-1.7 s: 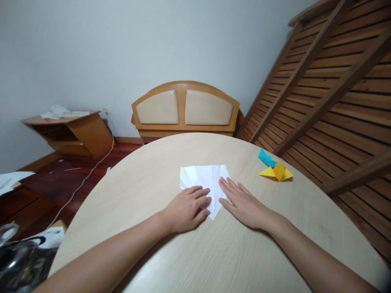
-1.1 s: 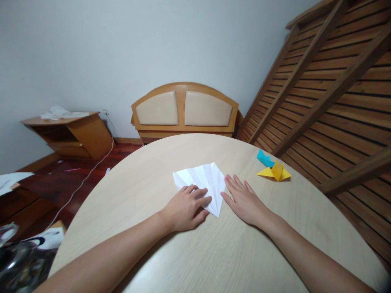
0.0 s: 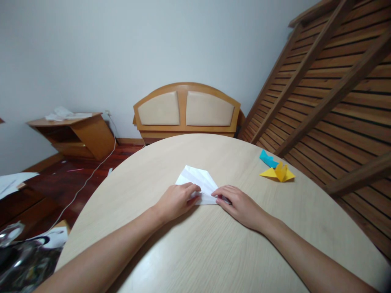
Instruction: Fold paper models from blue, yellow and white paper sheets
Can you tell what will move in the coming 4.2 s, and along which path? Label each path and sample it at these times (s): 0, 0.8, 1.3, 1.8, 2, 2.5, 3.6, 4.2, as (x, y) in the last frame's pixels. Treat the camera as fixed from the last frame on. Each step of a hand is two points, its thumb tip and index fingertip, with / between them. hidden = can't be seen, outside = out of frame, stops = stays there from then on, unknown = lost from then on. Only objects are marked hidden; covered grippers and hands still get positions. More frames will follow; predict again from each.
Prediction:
white paper sheet: (199, 185) (199, 184) (200, 183) (201, 177) (201, 176) (201, 177) (211, 177) (212, 178)
left hand: (198, 197)/(199, 193) (192, 189)/(193, 188) (195, 190)/(196, 183) (216, 221)/(214, 193) (216, 219)/(214, 190) (208, 207)/(203, 188) (202, 201)/(208, 190) (205, 205)/(213, 193)
right hand: (217, 200)/(212, 198) (219, 199)/(209, 197) (219, 199)/(210, 197) (215, 207)/(209, 190) (211, 215)/(209, 190) (211, 214)/(210, 191) (210, 212)/(206, 192) (225, 230)/(224, 214)

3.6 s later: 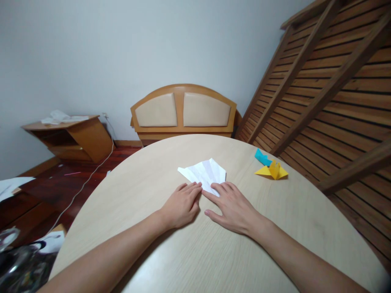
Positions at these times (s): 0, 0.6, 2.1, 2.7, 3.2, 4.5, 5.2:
white paper sheet: (206, 176) (207, 177) (210, 185) stops
left hand: (197, 200)/(204, 189) (200, 204)/(209, 192) (209, 213)/(208, 191) (207, 213)/(206, 190) (205, 214)/(207, 191) (202, 203)/(207, 194) (201, 203)/(205, 192)
right hand: (206, 210)/(202, 190) (219, 227)/(219, 212) (218, 210)/(208, 212) (218, 209)/(207, 210) (219, 209)/(208, 211) (216, 216)/(201, 219) (216, 218)/(199, 210)

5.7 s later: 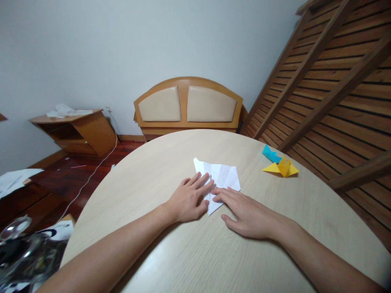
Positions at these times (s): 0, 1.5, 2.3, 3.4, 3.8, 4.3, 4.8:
white paper sheet: (217, 181) (213, 182) (204, 179) (194, 183) (185, 192) (187, 185) (200, 181)
left hand: (210, 203)/(215, 184) (207, 193)/(206, 174) (198, 187)/(196, 185) (211, 205)/(210, 205) (211, 213)/(215, 207) (205, 202)/(205, 202) (206, 199)/(213, 198)
right hand: (224, 217)/(213, 203) (221, 213)/(210, 199) (224, 196)/(219, 195) (226, 195)/(227, 199) (222, 200)/(222, 204) (220, 198)/(221, 195) (222, 192)/(225, 180)

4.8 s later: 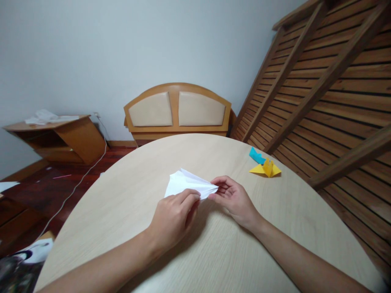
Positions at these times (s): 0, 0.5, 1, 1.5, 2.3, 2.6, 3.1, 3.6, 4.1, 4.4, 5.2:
white paper sheet: (188, 186) (197, 239) (193, 257) (190, 264) (189, 267) (191, 265) (194, 264) (192, 265) (188, 268) (186, 268) (191, 264)
left hand: (194, 204)/(200, 202) (199, 209)/(204, 189) (202, 201)/(198, 206) (203, 203)/(201, 209) (206, 207)/(203, 213) (207, 206)/(204, 210) (216, 216)/(204, 221) (207, 209)/(205, 214) (209, 215)/(205, 219) (208, 217)/(204, 219) (205, 203)/(199, 206)
right hand: (208, 196)/(211, 184) (212, 206)/(207, 188) (199, 208)/(203, 205) (197, 214)/(201, 219) (198, 216)/(208, 224) (200, 209)/(207, 219) (202, 207)/(204, 209) (201, 207)/(203, 212) (201, 211)/(206, 212) (201, 206)/(205, 213) (198, 213)/(204, 218)

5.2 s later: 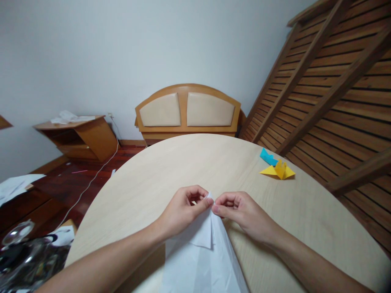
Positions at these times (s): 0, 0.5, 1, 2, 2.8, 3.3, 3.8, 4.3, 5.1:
white paper sheet: (203, 255) (206, 255) (205, 247) (205, 249) (218, 254) (225, 262) (222, 256) (215, 238) (225, 202)
left hand: (217, 200)/(211, 203) (213, 197)/(209, 201) (203, 184)/(200, 189) (208, 192)/(205, 195) (211, 208)/(207, 201) (204, 221)/(207, 225) (197, 217)/(197, 221) (192, 207)/(189, 210) (199, 191)/(198, 195)
right hand: (210, 208)/(215, 214) (208, 212)/(212, 211) (206, 217)/(211, 211) (208, 218)/(216, 217) (209, 207)/(209, 218) (209, 225)/(211, 234) (231, 232)/(227, 235) (244, 215)/(236, 212) (208, 225)/(201, 201)

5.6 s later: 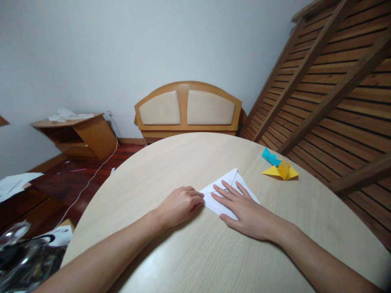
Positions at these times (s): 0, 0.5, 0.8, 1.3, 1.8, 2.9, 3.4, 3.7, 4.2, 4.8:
white paper sheet: (229, 195) (227, 187) (226, 188) (225, 186) (221, 181) (213, 185) (210, 188) stops
left hand: (200, 203)/(206, 207) (202, 201)/(204, 203) (203, 201)/(205, 202) (208, 206)/(213, 206) (210, 209)/(210, 210) (207, 211)/(218, 208) (208, 211)/(217, 199) (208, 211)/(215, 194) stops
right hand: (221, 216)/(209, 195) (223, 206)/(220, 208) (227, 196)/(225, 198) (226, 188)/(227, 184) (221, 195)/(219, 193) (224, 200)/(214, 198) (217, 206)/(215, 203) (215, 210)/(210, 196) (216, 212)/(210, 193) (215, 211)/(213, 201)

